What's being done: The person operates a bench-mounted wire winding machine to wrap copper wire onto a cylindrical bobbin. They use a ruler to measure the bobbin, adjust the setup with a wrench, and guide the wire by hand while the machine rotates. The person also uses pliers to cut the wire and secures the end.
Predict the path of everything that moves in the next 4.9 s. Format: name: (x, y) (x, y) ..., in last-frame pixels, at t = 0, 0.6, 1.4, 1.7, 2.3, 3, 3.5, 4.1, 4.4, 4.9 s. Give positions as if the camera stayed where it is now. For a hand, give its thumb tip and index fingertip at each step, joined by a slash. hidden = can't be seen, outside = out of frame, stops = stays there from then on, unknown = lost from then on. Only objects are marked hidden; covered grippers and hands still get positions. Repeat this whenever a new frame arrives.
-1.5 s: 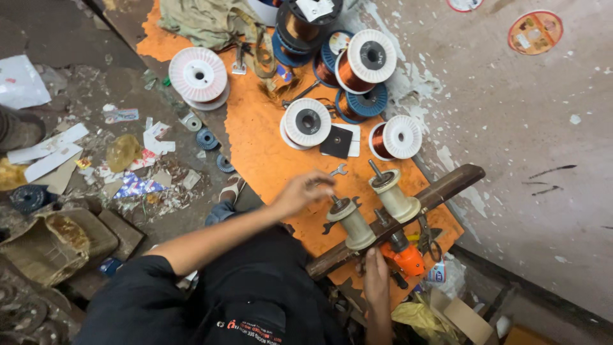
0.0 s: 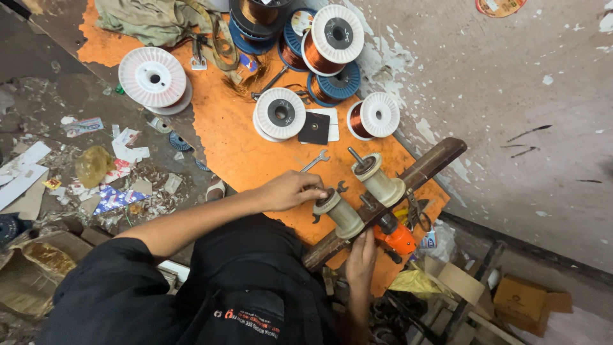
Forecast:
cream measuring tape: (222, 46) (222, 46) (215, 30) (200, 4) (317, 94) (398, 231) (360, 211) (382, 261) (393, 214) (365, 224)
left hand: (322, 197)/(319, 194) (319, 198)/(319, 193) (218, 59)/(217, 55) (212, 30)/(205, 22) (292, 41)/(299, 43) (382, 187)/(395, 161) (371, 200)/(386, 196) (372, 236)/(395, 235) (401, 139)/(407, 136) (303, 264)/(306, 258)
right hand: (362, 232)/(361, 218) (364, 232)/(361, 219) (360, 228)/(352, 221) (355, 234)/(348, 234) (340, 253)/(342, 240) (336, 306)/(317, 311) (337, 325)/(344, 315) (348, 294)/(334, 282) (349, 300)/(330, 289) (321, 279)/(310, 270)

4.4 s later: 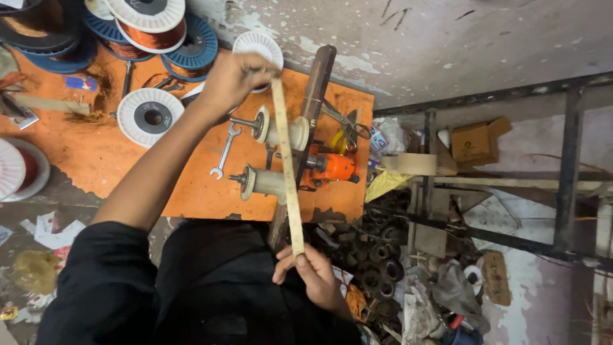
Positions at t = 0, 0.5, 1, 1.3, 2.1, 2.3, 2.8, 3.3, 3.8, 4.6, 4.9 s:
cream measuring tape: (287, 163) (285, 177) (286, 166) (284, 164) (286, 149) (289, 149) (290, 144) (289, 141) (289, 138) (285, 142) (283, 139)
cream bobbin on a bolt: (266, 182) (266, 182) (271, 179) (270, 181) (265, 189) (263, 186) (265, 192) (267, 193) (270, 192) stops
left hand: (273, 79)/(277, 72) (252, 247)/(252, 240) (270, 172)/(273, 160) (269, 164)/(271, 156) stops
right hand: (299, 258)/(280, 257) (275, 250)/(262, 247) (273, 252)/(261, 255) (264, 258)/(255, 261) (304, 197)/(297, 179) (297, 185)/(290, 164) (296, 181)/(297, 166) (297, 181)/(297, 165) (299, 180)/(297, 164) (307, 178)/(298, 164) (313, 186)/(299, 166)

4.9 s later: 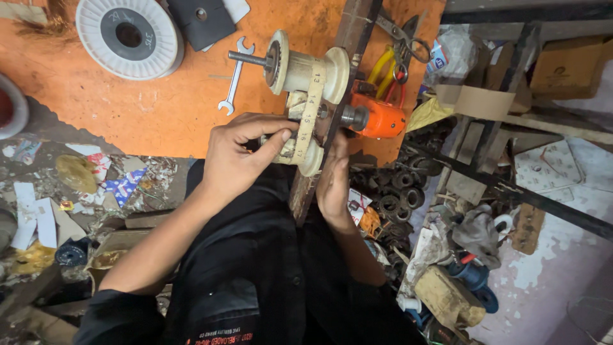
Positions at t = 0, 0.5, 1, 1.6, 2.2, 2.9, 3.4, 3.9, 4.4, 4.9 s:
cream measuring tape: (307, 119) (304, 119) (301, 122) (294, 126) (294, 139) (282, 146) (268, 137) (316, 124) (295, 150) (295, 150)
silver open-ended wrench: (236, 76) (236, 76) (236, 76) (236, 76) (236, 76) (236, 76) (236, 76) (244, 78) (238, 74) (197, 171)
cream bobbin on a bolt: (292, 152) (293, 155) (292, 157) (292, 158) (292, 158) (292, 158) (293, 156) (310, 144) (294, 150) (260, 160)
left hand: (286, 137)/(292, 125) (288, 133)/(292, 122) (290, 126)/(294, 117) (290, 125)/(295, 114) (292, 126)/(297, 114) (290, 123)/(294, 114) (289, 124)/(294, 113) (248, 106)/(241, 91) (243, 102)/(233, 83) (201, 178)/(201, 150)
right hand: (344, 160)/(329, 125) (325, 150)/(316, 132) (283, 172)/(287, 146) (281, 171)/(285, 149) (280, 172)/(284, 147) (280, 172)/(284, 149) (281, 171)/(284, 149) (313, 138)/(308, 132) (298, 109)/(291, 100) (316, 167)/(310, 148)

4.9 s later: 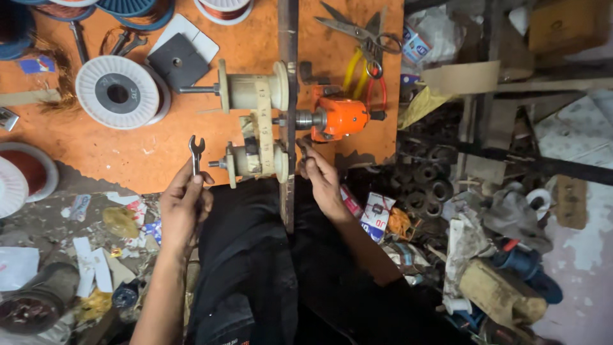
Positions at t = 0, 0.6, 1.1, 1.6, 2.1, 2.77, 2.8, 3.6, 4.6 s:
silver open-ended wrench: (196, 172) (196, 184) (208, 193) (213, 194) (218, 204) (224, 182) (226, 182) (214, 198) (229, 184)
cream bobbin on a bolt: (257, 163) (255, 163) (272, 156) (274, 155) (269, 158) (275, 156) (274, 157) (268, 157) (281, 155)
left hand: (200, 178)/(198, 155) (201, 198)/(192, 170) (212, 207)/(205, 177) (218, 208)/(212, 176) (228, 212)/(219, 169) (231, 185)/(227, 161) (231, 180)/(228, 157) (228, 211)/(213, 168) (245, 206)/(222, 160)
right hand: (309, 160)/(302, 145) (298, 156)/(289, 147) (309, 163)/(306, 147) (309, 165)/(303, 152) (305, 168)/(299, 152) (309, 164)/(304, 150) (308, 165)/(303, 150) (304, 166)/(298, 153) (316, 165)/(304, 149)

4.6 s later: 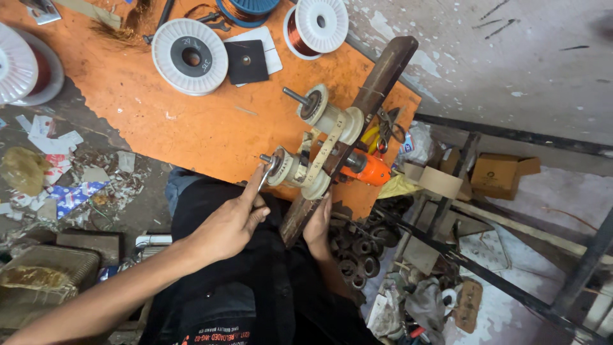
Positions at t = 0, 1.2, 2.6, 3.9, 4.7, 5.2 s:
cream measuring tape: (324, 151) (324, 151) (334, 171) (333, 148) (342, 141) (346, 138)
silver open-ended wrench: (259, 188) (268, 125) stops
cream bobbin on a bolt: (297, 174) (285, 180) (305, 188) (301, 177) (307, 178) (309, 177)
left hand: (265, 213)/(259, 163) (252, 149)/(256, 134) (308, 178)/(303, 172) (316, 148)/(311, 148) (321, 147)/(321, 149) (322, 146)/(323, 148)
right hand: (329, 194)/(317, 176) (316, 178)/(316, 159) (322, 190)/(327, 168) (282, 197)/(283, 182) (288, 190)/(295, 175) (288, 190)/(293, 176)

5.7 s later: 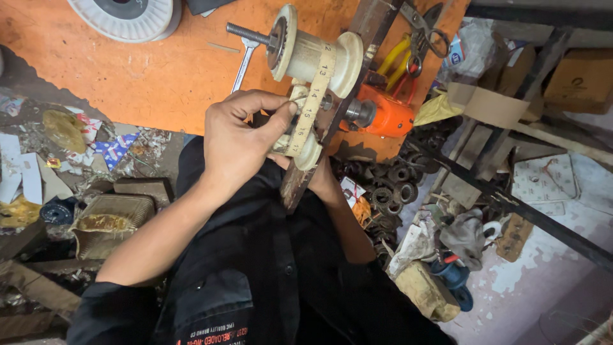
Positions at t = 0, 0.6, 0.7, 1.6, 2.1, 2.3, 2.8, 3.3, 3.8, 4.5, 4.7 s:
cream measuring tape: (310, 103) (306, 110) (306, 104) (302, 139) stops
silver open-ended wrench: (242, 69) (242, 69) (242, 69) (221, 107) (188, 168) (189, 182) (203, 201) (208, 204) (210, 211) (228, 197) (231, 202)
cream bobbin on a bolt: (289, 143) (283, 135) (277, 131) (267, 135) (261, 143) (261, 144) (275, 135) (282, 139) (282, 139) (287, 138) (295, 137)
left hand: (290, 106)/(293, 105) (278, 103)/(279, 98) (237, 83)/(240, 82) (229, 118)/(212, 100) (192, 185)/(190, 147) (194, 198)/(192, 159) (209, 211)/(204, 172) (214, 215)/(210, 174) (219, 220)/(211, 177) (237, 222)/(233, 157) (238, 221)/(236, 153)
right hand: (272, 154)/(277, 136) (273, 153)/(276, 131) (284, 145)/(286, 124) (290, 110)/(282, 99) (316, 162)/(312, 143) (308, 158)/(303, 144) (318, 155)/(316, 133) (314, 158)/(312, 135) (311, 160)/(314, 135) (314, 168)/(316, 139) (318, 164)/(309, 150)

